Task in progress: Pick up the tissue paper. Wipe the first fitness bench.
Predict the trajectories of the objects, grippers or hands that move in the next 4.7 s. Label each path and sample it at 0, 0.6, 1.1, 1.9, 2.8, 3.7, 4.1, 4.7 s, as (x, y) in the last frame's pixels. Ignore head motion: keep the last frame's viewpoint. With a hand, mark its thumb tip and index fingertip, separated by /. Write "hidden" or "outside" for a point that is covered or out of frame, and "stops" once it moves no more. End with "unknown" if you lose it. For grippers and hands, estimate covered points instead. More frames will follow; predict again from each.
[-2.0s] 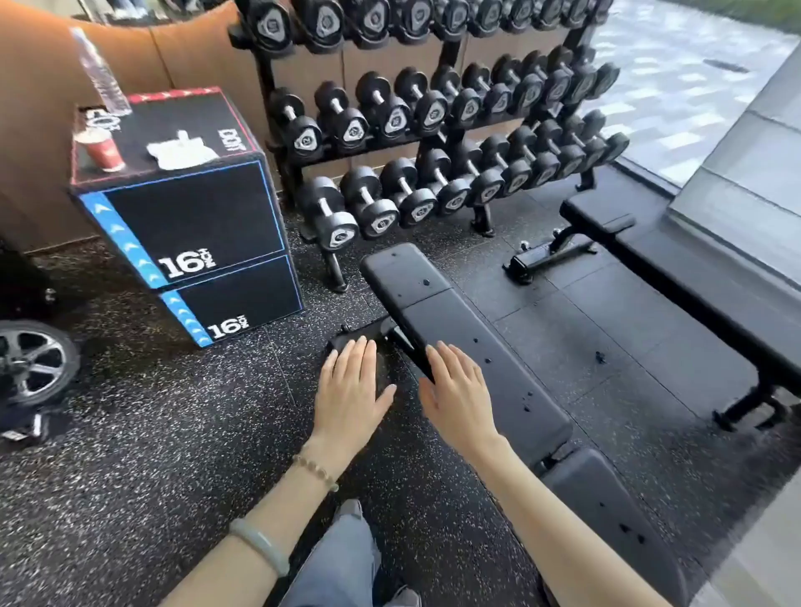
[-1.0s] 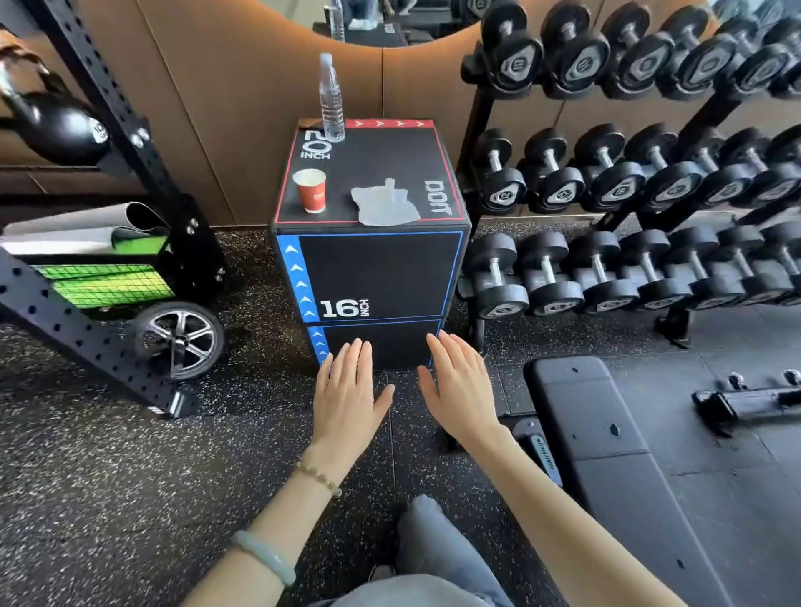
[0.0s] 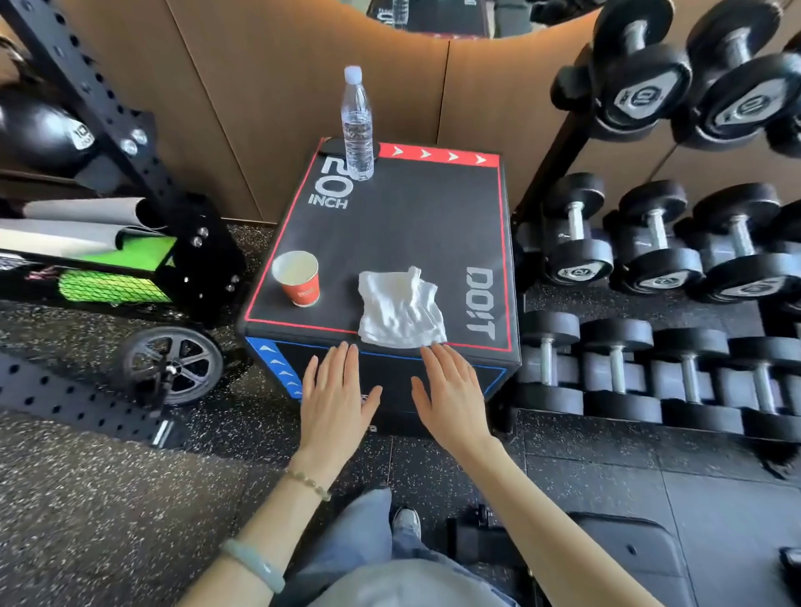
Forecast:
white tissue paper: (400, 308) (400, 308) (401, 311) (534, 471) outside hidden hidden hidden
left hand: (373, 392)/(345, 352) (354, 350)/(336, 324) (353, 332)/(340, 307) (462, 434)/(479, 401) outside unknown
right hand: (420, 378)/(427, 353) (382, 313)/(396, 290) (379, 313)/(384, 304) (520, 445)/(540, 452) outside unknown

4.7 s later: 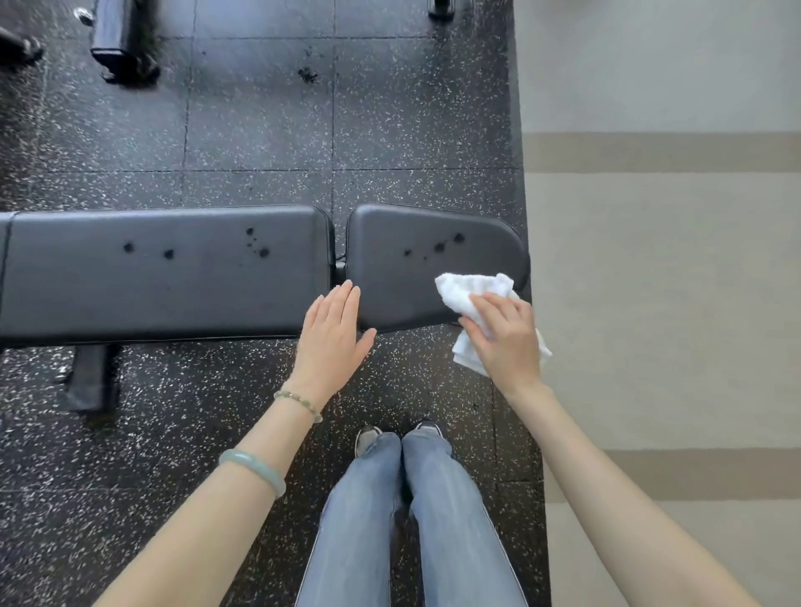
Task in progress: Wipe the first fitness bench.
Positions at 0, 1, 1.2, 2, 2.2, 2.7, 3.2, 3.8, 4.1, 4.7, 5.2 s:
white tissue paper: (488, 318) (481, 294) (498, 281) (499, 281) (505, 253) (508, 244) (502, 246) (476, 285) (482, 243) (458, 279) (448, 284)
left hand: (368, 331)/(350, 292) (415, 322)/(391, 272) (420, 315)/(396, 267) (419, 310)/(391, 259) (419, 309)/(391, 258) (419, 309)/(391, 257) (419, 309)/(391, 257) (409, 322)/(378, 263) stops
right hand: (465, 316)/(475, 300) (474, 289)/(483, 269) (483, 273)/(491, 253) (494, 271)/(493, 264) (495, 238)/(495, 232) (500, 228)/(501, 223) (492, 229)/(493, 225) (470, 273)/(471, 271) (471, 225)/(474, 222) (445, 264)/(446, 263) (432, 268)/(435, 267)

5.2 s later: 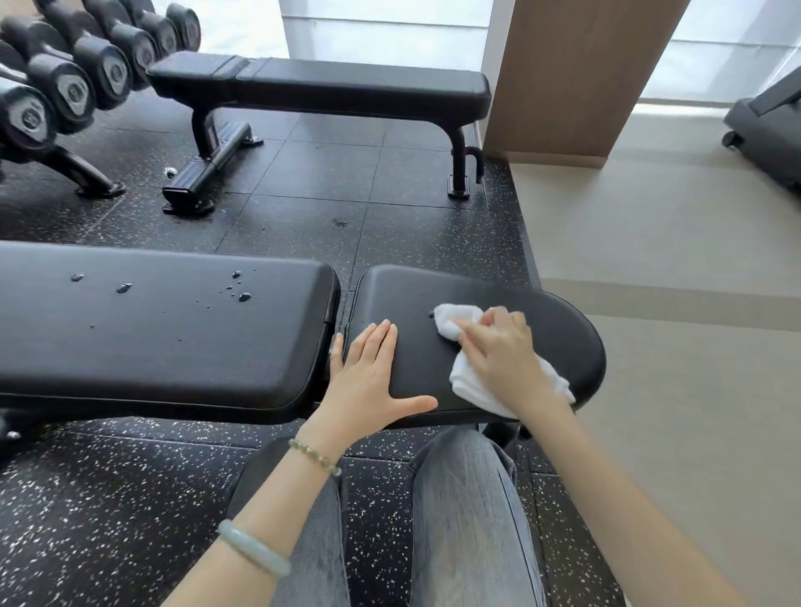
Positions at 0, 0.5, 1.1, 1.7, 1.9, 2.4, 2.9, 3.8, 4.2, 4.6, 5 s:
white tissue paper: (488, 360) (478, 361) (457, 356) (427, 325) (428, 377) (413, 305) (397, 366) (377, 401) (436, 297) (542, 324) (417, 356)
left hand: (435, 399)/(392, 319) (434, 400)/(391, 319) (352, 388)/(313, 333) (351, 386)/(311, 328) (350, 387)/(313, 327) (353, 388)/(314, 331) (340, 392)/(313, 326) (336, 408)/(312, 330) (334, 411)/(313, 331) (328, 417)/(310, 337) (338, 411)/(311, 335)
right hand: (467, 331)/(468, 339) (454, 335)/(453, 341) (426, 335)/(420, 339) (399, 303)/(403, 305) (402, 350)/(398, 352) (386, 281)/(386, 277) (383, 359)/(366, 353) (376, 394)/(359, 384) (429, 276)/(421, 267) (547, 303)/(545, 293) (417, 345)/(408, 342)

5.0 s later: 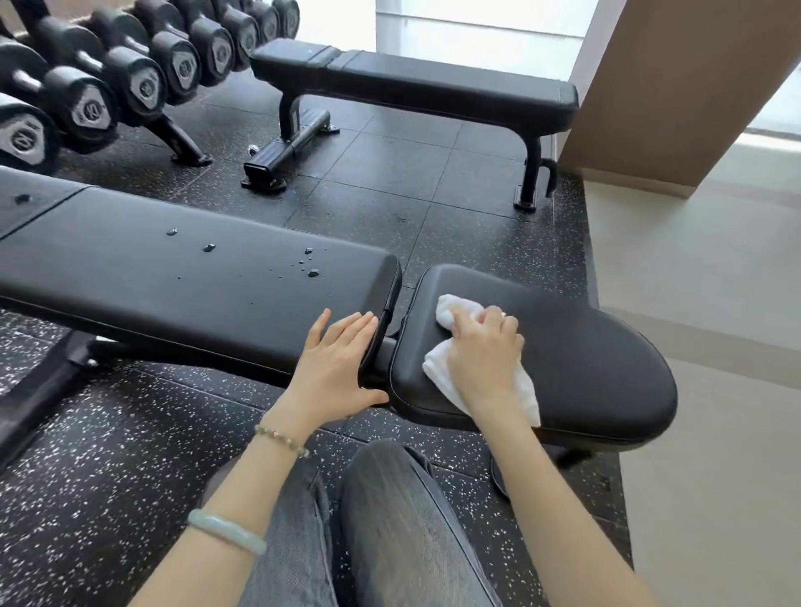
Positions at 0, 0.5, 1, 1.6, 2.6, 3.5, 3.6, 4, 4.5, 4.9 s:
white tissue paper: (471, 359) (453, 373) (438, 349) (356, 279) (311, 345) (345, 328) (326, 346) (327, 317) (323, 281) (257, 344)
left hand: (384, 398)/(370, 320) (388, 397)/(369, 321) (304, 372)/(277, 301) (138, 322)/(166, 246) (151, 314)/(167, 251) (150, 311)/(171, 249) (147, 311)/(171, 250) (153, 314)/(171, 249) (151, 313)/(171, 249) (133, 310)/(170, 249)
right hand: (472, 349)/(464, 344) (433, 354)/(429, 353) (424, 322)/(412, 312) (345, 260)/(335, 246) (303, 321)/(314, 311) (332, 301)/(353, 302) (318, 318)/(338, 315) (318, 288)/(332, 286) (311, 259)/(316, 251) (256, 334)/(242, 312)

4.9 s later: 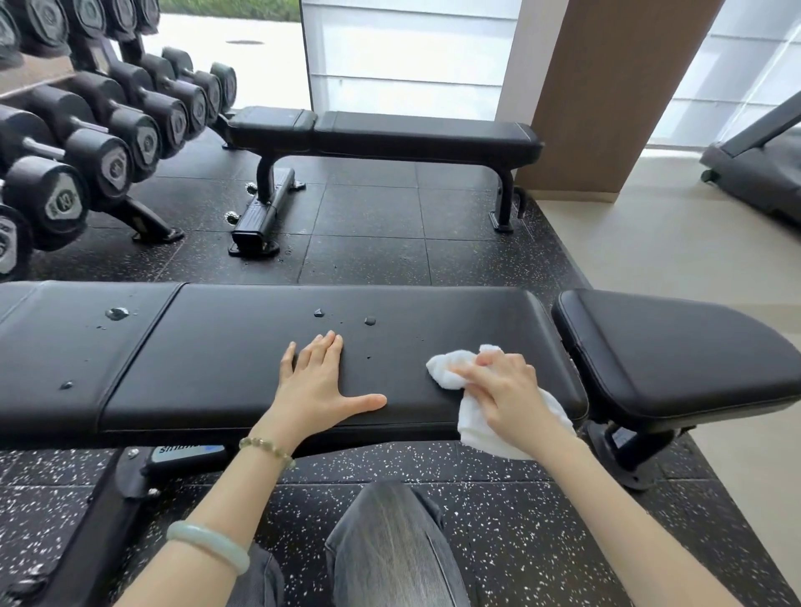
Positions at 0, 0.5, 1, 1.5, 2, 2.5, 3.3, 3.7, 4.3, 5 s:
white tissue paper: (488, 400) (491, 307) (469, 401) (458, 317) (434, 404) (421, 315) (386, 339) (364, 324) (345, 346) (313, 399)
left hand: (386, 398)/(339, 330) (386, 397)/(340, 328) (384, 399)/(340, 330) (385, 398)/(340, 328) (380, 401)/(337, 329) (267, 409)/(234, 341) (264, 409)/(232, 341) (270, 410)/(232, 340) (268, 411)/(233, 339) (264, 428)/(232, 339)
right hand: (478, 392)/(457, 374) (481, 288)/(472, 281) (457, 391)/(432, 376) (446, 301)/(432, 288) (428, 406)/(410, 385) (410, 298)/(405, 288) (365, 325)/(357, 308) (347, 313)/(338, 299) (323, 353)/(311, 327) (299, 396)/(275, 391)

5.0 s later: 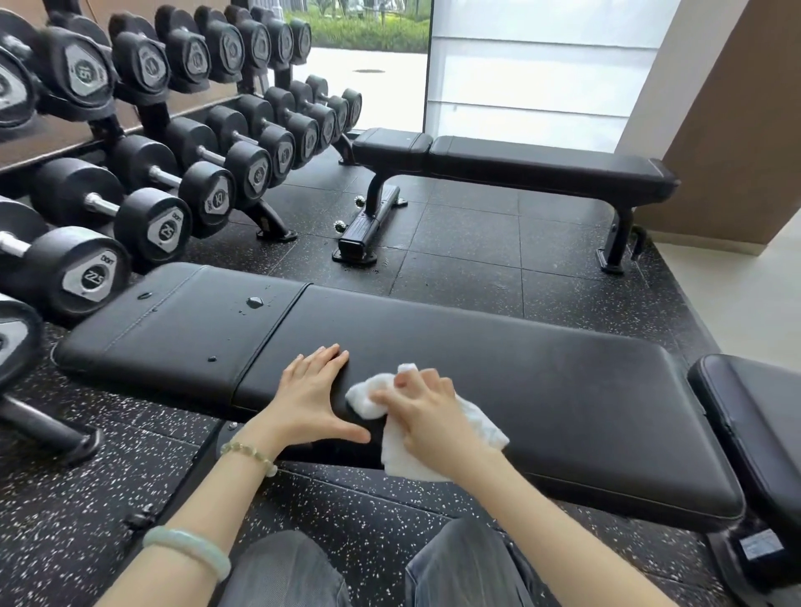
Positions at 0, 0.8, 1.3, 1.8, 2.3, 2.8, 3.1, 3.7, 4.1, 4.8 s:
white tissue paper: (419, 421) (441, 420) (529, 353) (423, 413) (406, 391) (385, 311) (339, 373) (333, 309) (290, 391) (333, 309)
left hand: (372, 439)/(349, 344) (375, 439)/(347, 345) (381, 437)/(350, 347) (384, 445)/(352, 348) (373, 434)/(344, 343) (204, 404)/(203, 325) (187, 398)/(209, 323) (190, 385)/(206, 321) (178, 385)/(205, 322) (175, 384)/(204, 320)
right hand: (408, 414)/(382, 403) (430, 425)/(412, 407) (521, 333)/(512, 321) (406, 423)/(389, 402) (385, 403)/(372, 379) (370, 300)/(358, 287) (327, 368)/(310, 345) (315, 296)/(316, 282) (284, 387)/(282, 364) (319, 294)/(322, 283)

